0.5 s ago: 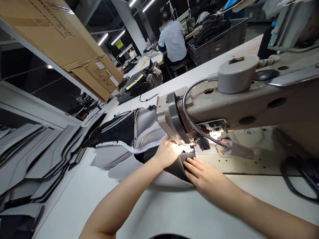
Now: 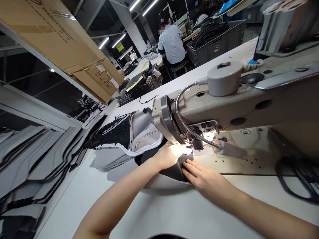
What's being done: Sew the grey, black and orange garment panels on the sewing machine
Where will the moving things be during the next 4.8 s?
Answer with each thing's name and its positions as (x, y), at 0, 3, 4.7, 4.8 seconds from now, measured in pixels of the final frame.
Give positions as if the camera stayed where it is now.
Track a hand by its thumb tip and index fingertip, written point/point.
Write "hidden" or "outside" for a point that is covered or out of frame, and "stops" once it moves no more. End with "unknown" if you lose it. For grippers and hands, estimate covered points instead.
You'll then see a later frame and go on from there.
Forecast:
grey, black and orange fabric panel assembly: (140, 147) (112, 196) (130, 191) (130, 191)
left hand: (183, 151)/(190, 151) outside (176, 159)/(178, 162) (178, 160)/(180, 158)

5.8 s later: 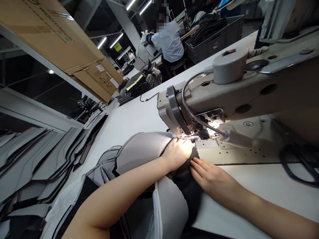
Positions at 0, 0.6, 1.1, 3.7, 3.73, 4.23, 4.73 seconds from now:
grey, black and orange fabric panel assembly: (135, 189) (140, 186) (139, 185) (107, 220) (106, 220) (124, 204) (127, 200)
left hand: (188, 149)/(190, 148) (191, 149)/(192, 152) (186, 155)/(193, 145) outside/(182, 187) outside/(182, 184) (162, 219)/(186, 190) (176, 195)/(179, 174)
right hand: (200, 176)/(190, 167) (204, 173)/(191, 163) (193, 183)/(184, 170) unknown

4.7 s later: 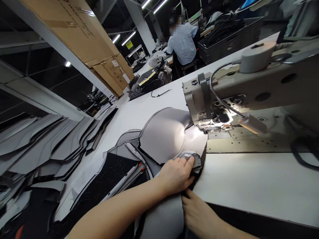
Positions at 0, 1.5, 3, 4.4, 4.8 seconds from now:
grey, black and orange fabric panel assembly: (145, 173) (157, 162) (159, 157) stops
left hand: (189, 173)/(192, 157) (201, 155)/(206, 148) (199, 142)/(203, 137) stops

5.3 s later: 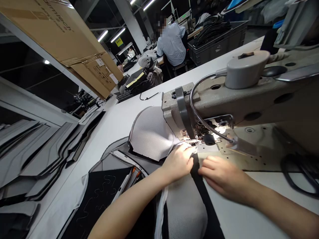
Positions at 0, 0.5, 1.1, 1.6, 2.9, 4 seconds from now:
grey, black and orange fabric panel assembly: (142, 176) (140, 172) (143, 167) (144, 171) (143, 168) (144, 163)
left hand: (190, 157)/(195, 150) (180, 176)/(191, 163) (162, 161)/(167, 164) (188, 173)/(191, 151) (186, 164)/(190, 163) (187, 159)/(195, 160)
right hand: (205, 174)/(201, 177) (149, 234)/(144, 198) (186, 204)/(173, 187) (196, 186)/(191, 180) (200, 179)/(189, 169) (203, 204)/(187, 192)

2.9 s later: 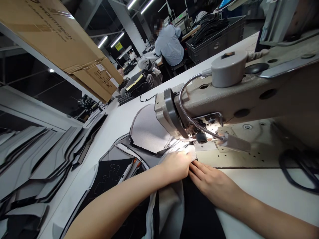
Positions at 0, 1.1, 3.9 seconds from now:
grey, black and orange fabric panel assembly: (142, 168) (143, 164) (136, 197)
left hand: (184, 163)/(188, 162) (185, 158)/(193, 159) outside/(152, 198)
right hand: (198, 178)/(187, 168) (201, 203)/(185, 191) (179, 231)/(164, 227)

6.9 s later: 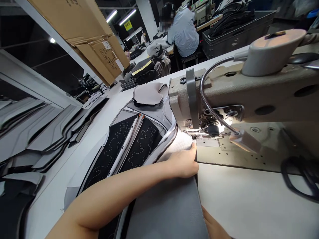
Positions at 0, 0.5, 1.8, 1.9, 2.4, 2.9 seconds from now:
grey, black and orange fabric panel assembly: (142, 158) (141, 166) (138, 144) (139, 143) (139, 129) (140, 121)
left hand: (195, 164)/(194, 141) (169, 232)/(184, 215) (177, 169)/(186, 169) (179, 167)/(187, 167) (179, 148)/(187, 151) (179, 135)/(186, 137)

